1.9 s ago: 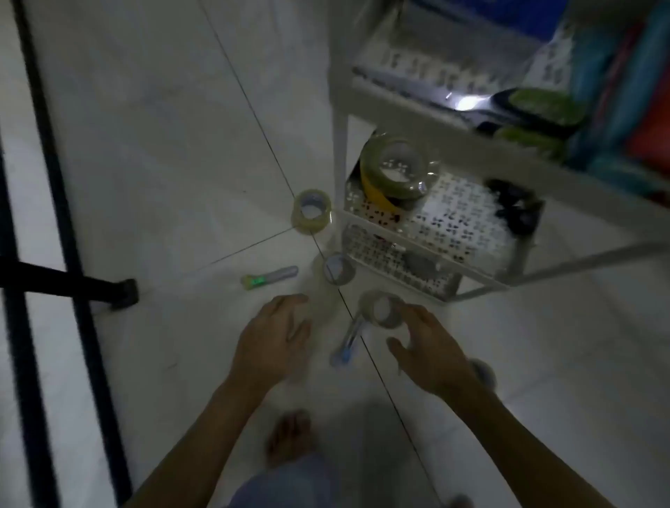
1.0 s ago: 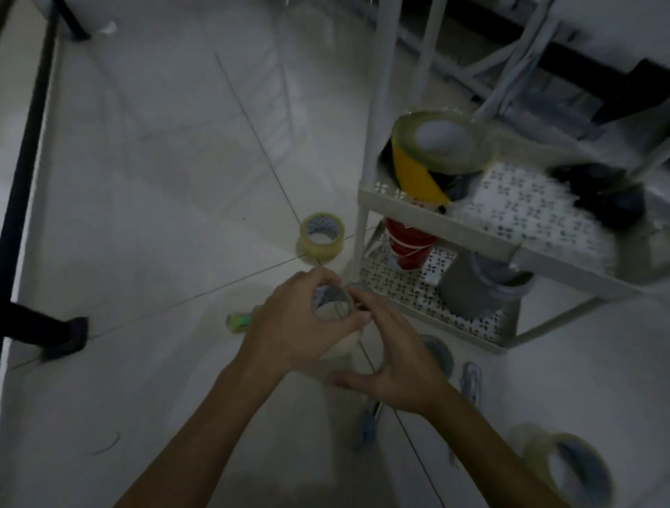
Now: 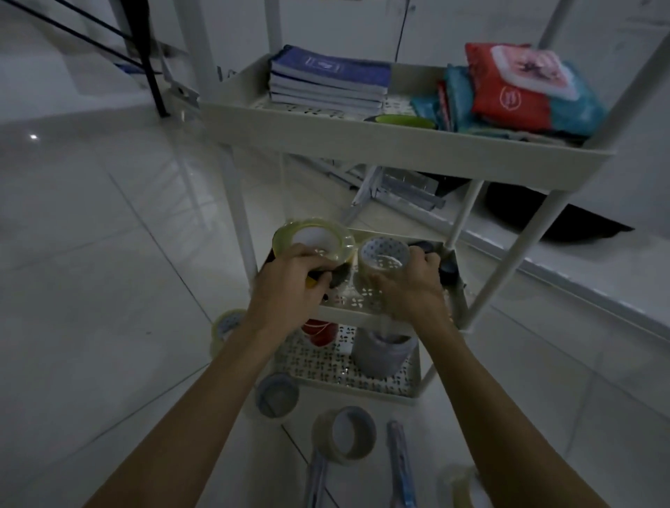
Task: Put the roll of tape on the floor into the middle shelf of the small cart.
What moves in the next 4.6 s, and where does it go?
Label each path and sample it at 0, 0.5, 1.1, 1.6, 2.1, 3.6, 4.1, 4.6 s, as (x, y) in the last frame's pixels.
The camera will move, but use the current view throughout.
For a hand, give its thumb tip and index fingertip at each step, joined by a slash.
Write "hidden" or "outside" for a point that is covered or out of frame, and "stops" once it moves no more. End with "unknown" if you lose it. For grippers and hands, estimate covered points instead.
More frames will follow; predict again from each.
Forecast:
yellowish clear tape roll: (471, 490) (471, 490) (482, 498) (448, 435) (403, 286) (420, 295) stops
yellow tape roll: (227, 329) (227, 329) (227, 329) (227, 329) (227, 329) (234, 334) (239, 367) (306, 328)
left hand: (329, 273)/(335, 261) (334, 292)/(333, 282) (400, 454)/(410, 448) (368, 389)/(377, 383) (340, 295)/(334, 271) (242, 360)/(241, 335) (240, 378)/(237, 355) (309, 343)/(317, 301)
right hand: (365, 271)/(402, 254) (393, 275)/(403, 246) outside/(478, 456) (431, 451)/(439, 398) (382, 288)/(392, 261) (296, 366)/(295, 370) (287, 373)/(282, 356) (327, 335)/(320, 295)

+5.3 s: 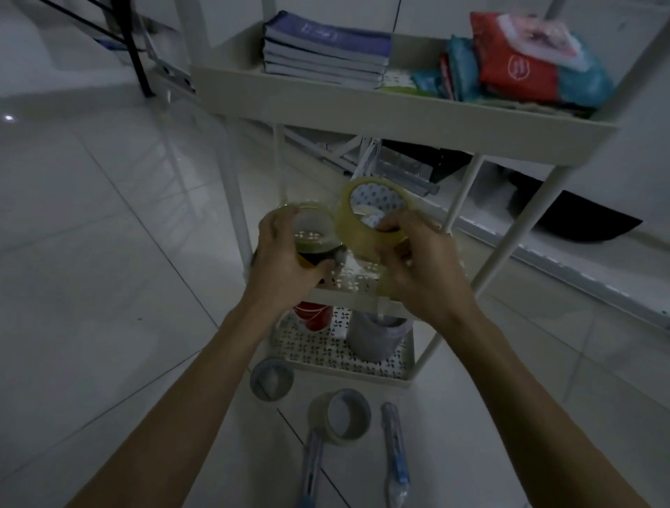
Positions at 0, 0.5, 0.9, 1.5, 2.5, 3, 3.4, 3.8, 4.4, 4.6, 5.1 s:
yellow tape roll: (374, 217) (309, 217) (310, 217) (309, 212) stops
white tape roll: (271, 379) (271, 379) (271, 379) (275, 382) (328, 324) (321, 256) (323, 257) (327, 260) (427, 260) (427, 261) (416, 258)
thin clear tape roll: (339, 416) (339, 416) (339, 416) (342, 409) (395, 244) (385, 219) (383, 217) stops
left hand: (337, 263)/(302, 208) (344, 256)/(275, 186) (331, 255)/(284, 204) (287, 398)/(280, 364) (335, 327)/(324, 298) (336, 264)/(317, 244) (339, 267)/(320, 244) (347, 272)/(327, 245) (450, 277)/(426, 241) (450, 276)/(429, 243) (442, 274)/(419, 242)
right hand: (382, 245)/(380, 228) (330, 227)/(317, 220) (330, 240)/(319, 218) (326, 428)/(335, 379) (380, 262)/(409, 218) (371, 223)/(401, 185) (369, 222)/(399, 186) (374, 219)/(406, 186) (475, 308)/(471, 309) (483, 310)/(480, 312) (479, 301)/(479, 298)

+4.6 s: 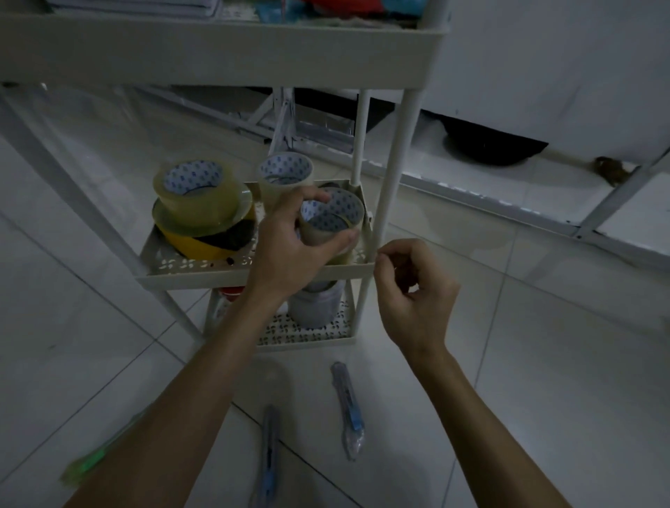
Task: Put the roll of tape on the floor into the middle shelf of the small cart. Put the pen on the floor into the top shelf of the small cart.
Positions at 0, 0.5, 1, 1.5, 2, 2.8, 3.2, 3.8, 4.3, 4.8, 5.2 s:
white tape roll: (331, 218) (320, 218) (316, 220) (324, 217) (319, 218) stops
blue utility knife: (268, 456) (268, 456) (268, 456) (268, 456) (268, 456) (268, 456) (268, 451) (266, 447) (162, 269) outside outside
blue utility knife in wrapper: (348, 410) (348, 410) (348, 410) (348, 410) (348, 410) (348, 410) (339, 393) (319, 376) (278, 225) outside outside
left hand: (351, 229)/(326, 198) (342, 228)/(316, 199) (342, 242)/(304, 189) (355, 247)/(311, 184) (346, 245)/(303, 186) (261, 390)/(254, 372) (272, 454)/(260, 431) (272, 444)/(267, 426) (164, 295)/(155, 223) outside outside
right hand: (384, 256)/(381, 259) (378, 248)/(378, 245) (374, 253)/(378, 244) (350, 247)/(379, 207) (351, 257)/(377, 209) (319, 372)/(320, 349) (333, 414)/(336, 384) (324, 396)/(320, 375) (309, 264)/(289, 221) outside outside

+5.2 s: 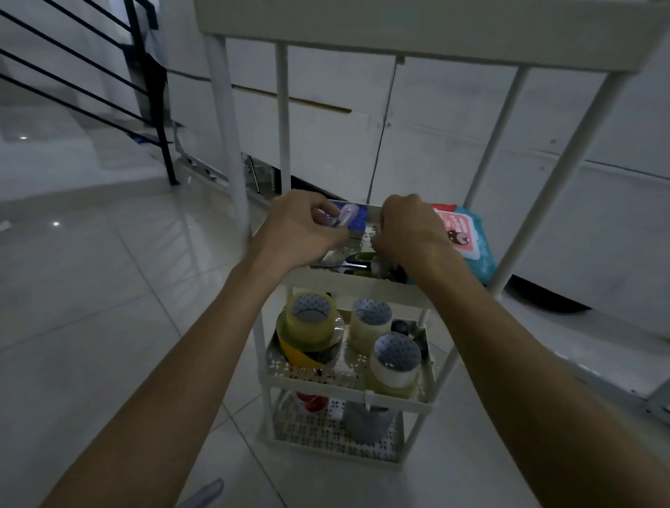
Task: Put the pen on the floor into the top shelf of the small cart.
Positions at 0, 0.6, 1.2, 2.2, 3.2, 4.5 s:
blue utility knife: (339, 227) (361, 219) (369, 246) stops
blue utility knife in wrapper: (390, 242) (386, 255) stops
green utility knife: (204, 494) (204, 494) (204, 494) hidden (192, 498) (335, 235)
left hand: (345, 229)/(338, 212) (376, 223)/(362, 203) (350, 221)/(349, 212) (220, 463)/(225, 447) outside/(186, 499) (315, 243)/(321, 231)
right hand: (378, 234)/(386, 224) (368, 208)/(373, 200) (370, 218)/(379, 209) (249, 420)/(250, 410) (242, 457)/(242, 449) (397, 232)/(400, 214)

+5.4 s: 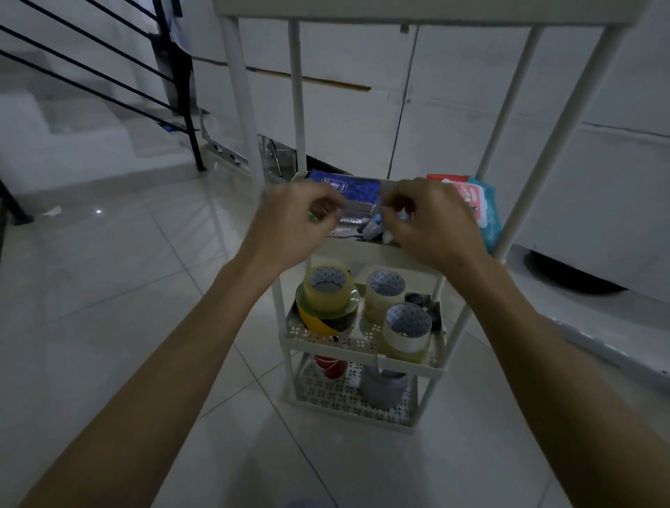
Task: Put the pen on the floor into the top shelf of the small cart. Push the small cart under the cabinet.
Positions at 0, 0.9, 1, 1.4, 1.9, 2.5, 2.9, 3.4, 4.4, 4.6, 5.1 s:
small white tiered cart: (379, 236) (379, 236) (379, 236) (379, 236) (379, 236) (386, 252) (387, 260) (401, 256) (407, 236) stops
left hand: (336, 214)/(343, 203) (326, 355)/(333, 344) (323, 326)/(333, 313) outside outside outside outside outside outside outside/(384, 1) (360, 2)/(384, 4)
right hand: (387, 205)/(387, 206) (372, 337)/(373, 340) (379, 303)/(381, 306) outside outside outside outside outside outside outside outside

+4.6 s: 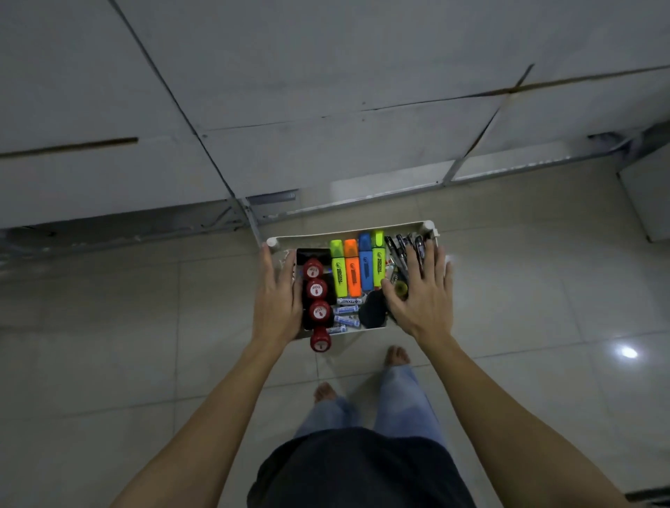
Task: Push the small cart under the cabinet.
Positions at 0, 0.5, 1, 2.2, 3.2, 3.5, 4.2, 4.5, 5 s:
small white tiered cart: (352, 281) (353, 283) (349, 268) (335, 249) (346, 266) (352, 259) (363, 222) (366, 216) (345, 213)
left hand: (299, 273)/(293, 250) (297, 279)/(294, 251) (301, 255)/(294, 227) (303, 242)/(281, 224) (311, 276)/(282, 260) (320, 256)/(291, 238) (303, 175)/(299, 142) (304, 141)/(303, 115) (284, 114)/(281, 95)
right hand: (387, 278)/(414, 246) (384, 276)/(406, 245) (379, 254)/(401, 223) (375, 208)/(379, 176) (396, 224)/(397, 188) (407, 215)/(412, 181) (409, 192)/(434, 173) (397, 185)/(425, 174) (363, 175)/(391, 162)

